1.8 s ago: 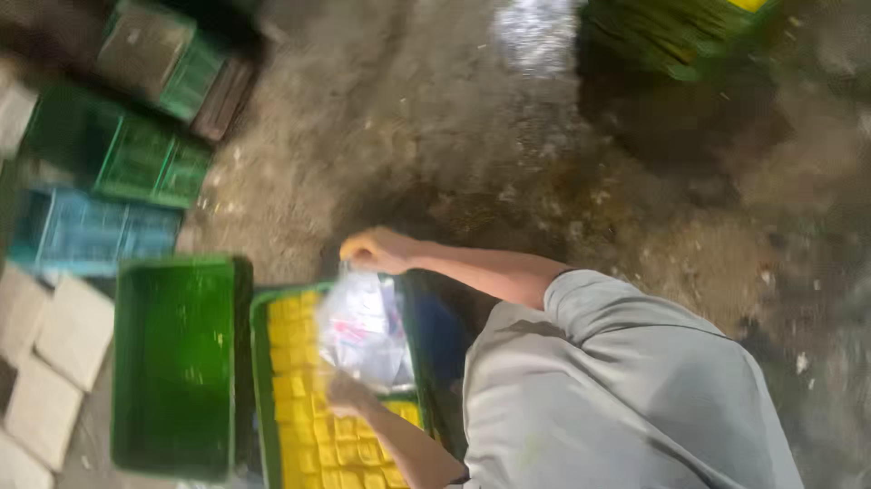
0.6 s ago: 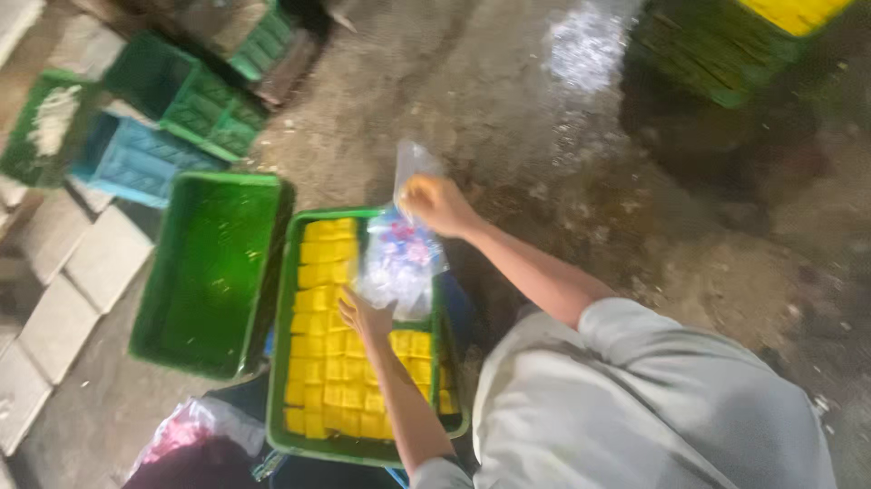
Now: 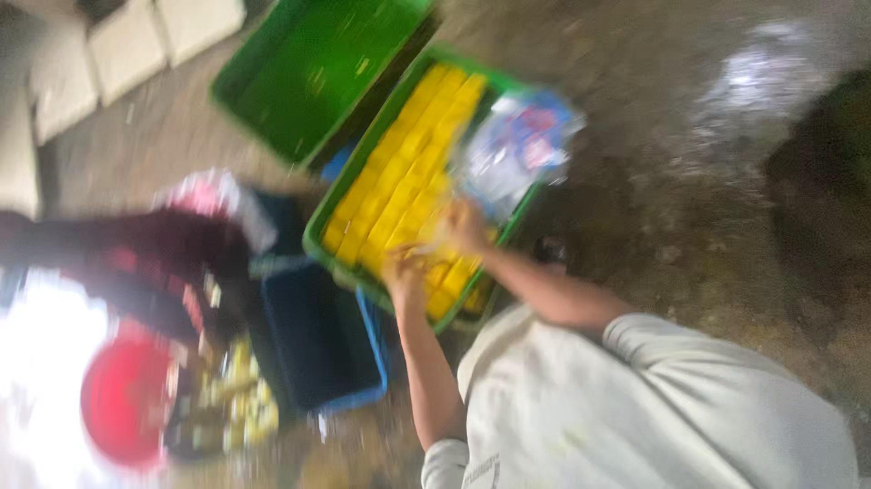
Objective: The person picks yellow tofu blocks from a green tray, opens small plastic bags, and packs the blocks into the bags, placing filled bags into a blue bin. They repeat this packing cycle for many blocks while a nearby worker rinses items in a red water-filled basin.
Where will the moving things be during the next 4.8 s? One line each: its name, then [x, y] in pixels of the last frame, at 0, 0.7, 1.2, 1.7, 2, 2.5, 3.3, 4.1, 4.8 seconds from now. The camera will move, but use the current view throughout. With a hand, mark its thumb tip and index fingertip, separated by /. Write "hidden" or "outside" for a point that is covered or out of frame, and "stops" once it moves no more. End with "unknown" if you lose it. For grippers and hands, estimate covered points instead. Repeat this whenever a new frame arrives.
small clear plastic bag: [433, 242] [428, 292] [450, 270] [438, 279] [431, 279] [451, 274] [450, 272] [452, 275] [447, 267]
yellow tofu blocks: hidden hidden hidden [475, 228] [474, 234] [474, 214] [451, 273] hidden hidden
yellow tofu blocks: hidden hidden hidden hidden hidden hidden [450, 208] [427, 224] [464, 194]
left hand: [422, 262]/[414, 251] [421, 290]/[402, 282] [427, 283]/[413, 270] [445, 277]/[424, 281] [435, 290]/[425, 286] [445, 276]/[431, 269] [447, 284]/[446, 278] [448, 270]/[425, 267] [438, 262]/[421, 252]
right hand: [443, 214]/[451, 217] [440, 298]/[417, 277] [464, 261]/[454, 242] [455, 263]/[452, 257] [470, 254]/[477, 229] [463, 222]/[463, 198] [451, 286]/[441, 264] [404, 229]/[419, 201] [453, 202]/[450, 194]

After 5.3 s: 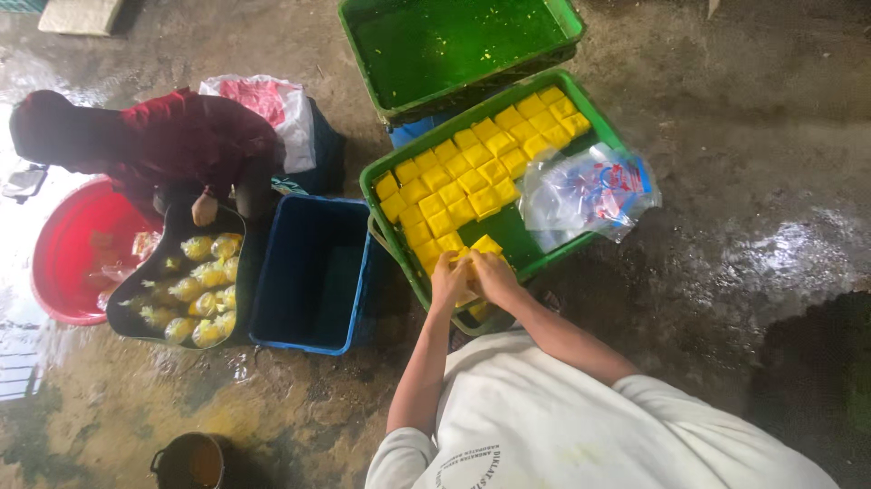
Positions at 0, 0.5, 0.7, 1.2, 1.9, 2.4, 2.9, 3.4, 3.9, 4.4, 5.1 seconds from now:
small clear plastic bag: [467, 278] [481, 274] [480, 275] [470, 283] [460, 288] [465, 276] [555, 210] [565, 225] stops
yellow tofu blocks: [486, 247] [486, 247] [486, 247] [486, 247] [507, 242] [464, 276] hidden hidden hidden hidden hidden
left hand: [466, 257]/[455, 248] [475, 260]/[470, 245] [477, 274]/[470, 260] [481, 275]/[472, 266] [452, 292]/[449, 286] [450, 261]/[453, 260] [555, 232]/[556, 230] [545, 228]/[540, 227] [492, 241]/[478, 221] [497, 258]/[504, 241] [474, 247]/[467, 219]
right hand: [468, 273]/[471, 253] [487, 271]/[491, 245] [490, 263]/[495, 244] [481, 268]/[474, 260] [500, 251]/[492, 242] [483, 233]/[478, 230] [602, 177]/[604, 182] [549, 234]/[548, 229] [519, 240]/[529, 242] [530, 226]/[540, 212] [510, 247]/[512, 223]

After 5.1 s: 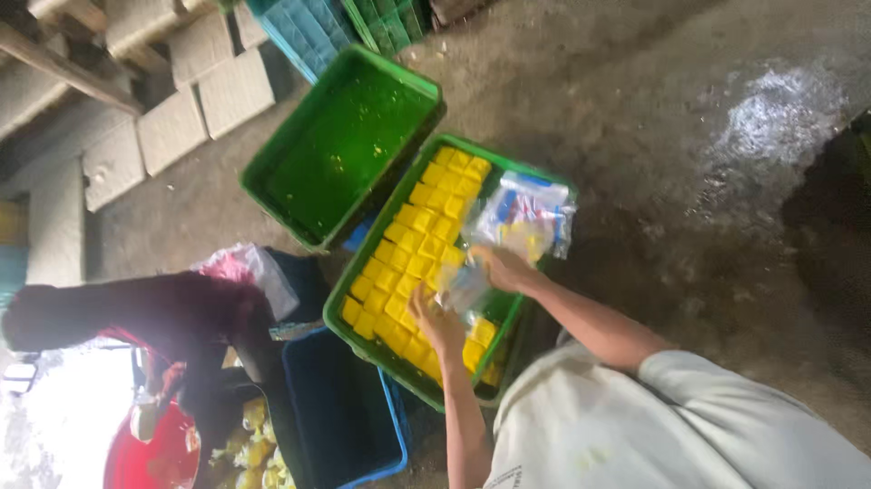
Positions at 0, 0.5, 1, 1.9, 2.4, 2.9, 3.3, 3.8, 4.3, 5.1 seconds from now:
small clear plastic bag: [463, 285] [459, 300] [446, 286] [443, 388] [380, 331] [409, 345] [456, 343] [457, 341] [459, 351] [460, 357]
small clear plastic bag: hidden hidden [463, 325] [442, 330] [401, 307] [377, 304] stops
yellow tofu blocks: hidden hidden [472, 170] [444, 188] [433, 194] [440, 258] [459, 275] [450, 313] hidden hidden
yellow tofu blocks: hidden hidden hidden hidden hidden [468, 266] [478, 271] [491, 277] [491, 277] [468, 301]
left hand: [446, 305]/[424, 286] [442, 311]/[420, 299] [439, 298]/[425, 294] [447, 388]/[432, 387] [383, 327]/[386, 336] [406, 354]/[377, 365] [449, 338]/[433, 351] [450, 349]/[447, 352] [446, 352]/[445, 350] [460, 347]/[450, 355]
right hand: [474, 291]/[463, 269] [480, 278]/[470, 262] [459, 192]/[455, 199] [439, 189]/[458, 177] [422, 198]/[425, 176] [442, 243]/[432, 246] [454, 282]/[454, 256] [459, 321]/[443, 314] [449, 358]/[453, 348] [457, 308]/[451, 297]

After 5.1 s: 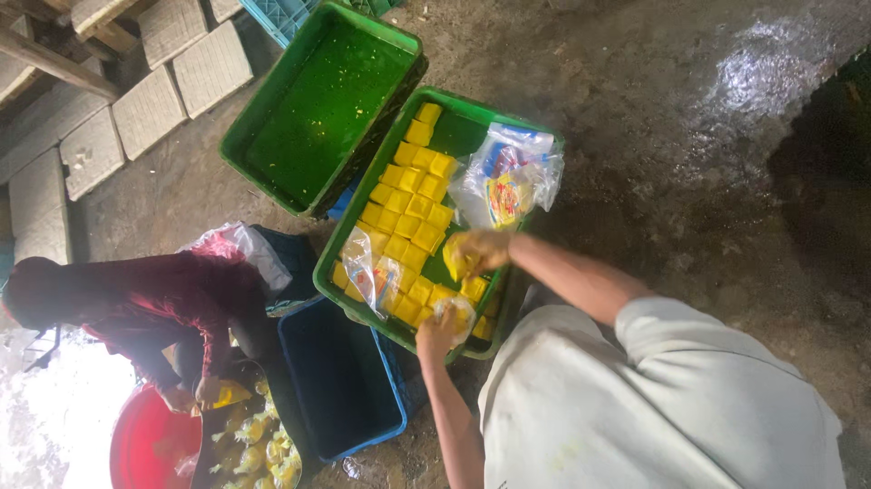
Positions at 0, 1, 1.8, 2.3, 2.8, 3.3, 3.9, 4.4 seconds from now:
small clear plastic bag: [455, 318] [440, 313] [430, 329] [430, 309] [496, 224] [470, 223] stops
small clear plastic bag: [370, 272] [370, 272] [370, 272] [370, 272] [399, 270] [441, 292] [441, 298] [529, 300]
yellow tofu blocks: [474, 288] hidden [430, 321] hidden hidden hidden hidden hidden
left hand: [454, 307]/[445, 316] [446, 309]/[443, 298] [414, 326]/[417, 323] [403, 304]/[394, 287] [373, 252]/[375, 249] [413, 296]/[411, 288] [430, 311]/[420, 303] [527, 303]/[507, 281]
right hand: [448, 265]/[442, 255] [433, 303]/[426, 303] [433, 337]/[423, 324] [422, 302]/[420, 298] [515, 197]/[522, 182] [454, 271]/[464, 281] [475, 302]/[486, 299] [545, 339]/[526, 314]

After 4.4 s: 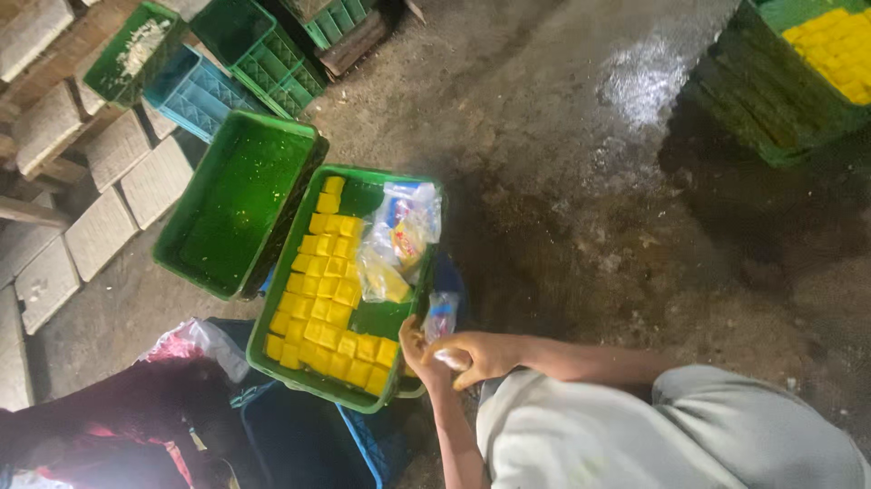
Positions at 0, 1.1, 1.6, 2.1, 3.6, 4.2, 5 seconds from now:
small clear plastic bag: [442, 326] [370, 371] [363, 441] [344, 438] [383, 325] [365, 323] [370, 320]
yellow tofu blocks: [386, 352] [386, 352] [386, 352] [344, 339] hidden hidden hidden
yellow tofu blocks: hidden hidden hidden hidden [339, 329] [318, 346] [370, 313]
left hand: [438, 329]/[415, 314] [357, 393]/[331, 388] [358, 468]/[351, 458] [345, 456]/[342, 453] [391, 315]/[387, 322] [374, 325]/[373, 327] [354, 308]/[346, 309]
right hand: [454, 357]/[432, 339] [380, 343]/[368, 333] [371, 343]/[383, 328] [356, 353]/[352, 319] [341, 320]/[352, 314] [319, 362]/[294, 329] [376, 333]/[358, 309]

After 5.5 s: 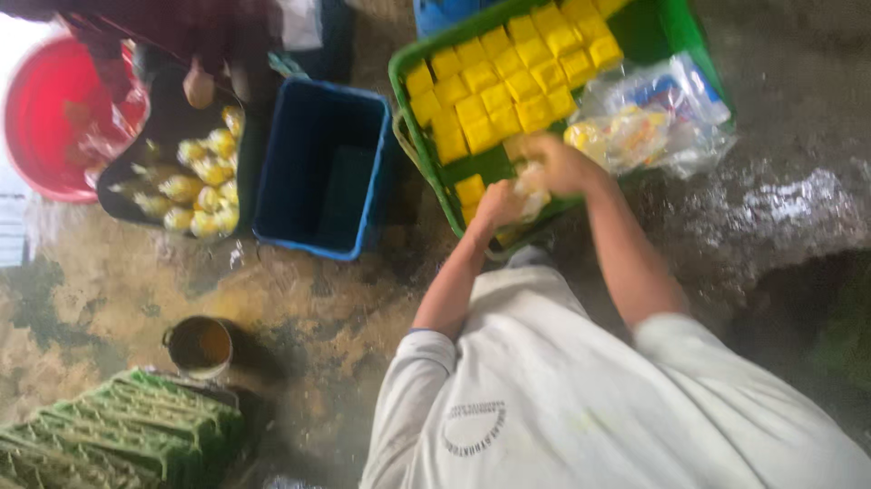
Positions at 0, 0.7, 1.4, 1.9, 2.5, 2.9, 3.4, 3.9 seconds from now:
printed pack of plastic bags: [664, 113] [664, 113] [664, 113] [656, 142] [664, 131] [674, 108] stops
small clear plastic bag: [637, 136] [637, 136] [623, 128] [613, 123] [615, 107] [633, 130] stops
small clear plastic bag: [529, 190] [517, 198] [578, 153] [582, 130] [589, 97] [594, 72] stops
small clear plastic bag: hidden hidden hidden hidden outside [538, 149] [474, 169] [462, 173]
yellow tofu blocks: [470, 189] [524, 195] hidden hidden hidden hidden hidden hidden
left hand: [546, 202]/[538, 186] [509, 196]/[512, 200] [572, 112]/[572, 117] [631, 177]/[635, 169] [637, 152]/[618, 106] [527, 162]/[517, 164] [472, 203]/[466, 181] [461, 210]/[449, 174]
right hand: [510, 172]/[506, 149] [523, 205]/[516, 189] [573, 110]/[588, 107] [615, 75]/[617, 58] outside [547, 146]/[546, 143] [502, 142]/[510, 131] [464, 167]/[455, 136]

